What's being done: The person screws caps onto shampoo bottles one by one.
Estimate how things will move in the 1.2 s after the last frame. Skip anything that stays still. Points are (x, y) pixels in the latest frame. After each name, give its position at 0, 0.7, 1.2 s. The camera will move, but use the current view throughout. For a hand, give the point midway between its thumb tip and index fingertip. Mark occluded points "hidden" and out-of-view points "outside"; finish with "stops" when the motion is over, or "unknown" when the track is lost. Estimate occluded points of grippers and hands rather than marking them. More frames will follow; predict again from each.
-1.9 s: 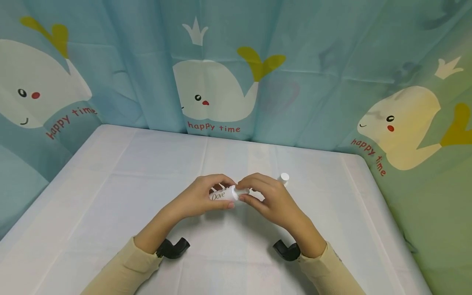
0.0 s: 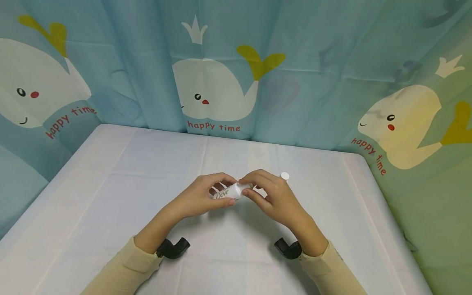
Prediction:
small white Dove shampoo bottle: (226, 193) (223, 188) (230, 179)
silver bottle cap with white top: (246, 188) (242, 180) (237, 168)
left hand: (236, 194) (231, 188) (231, 177)

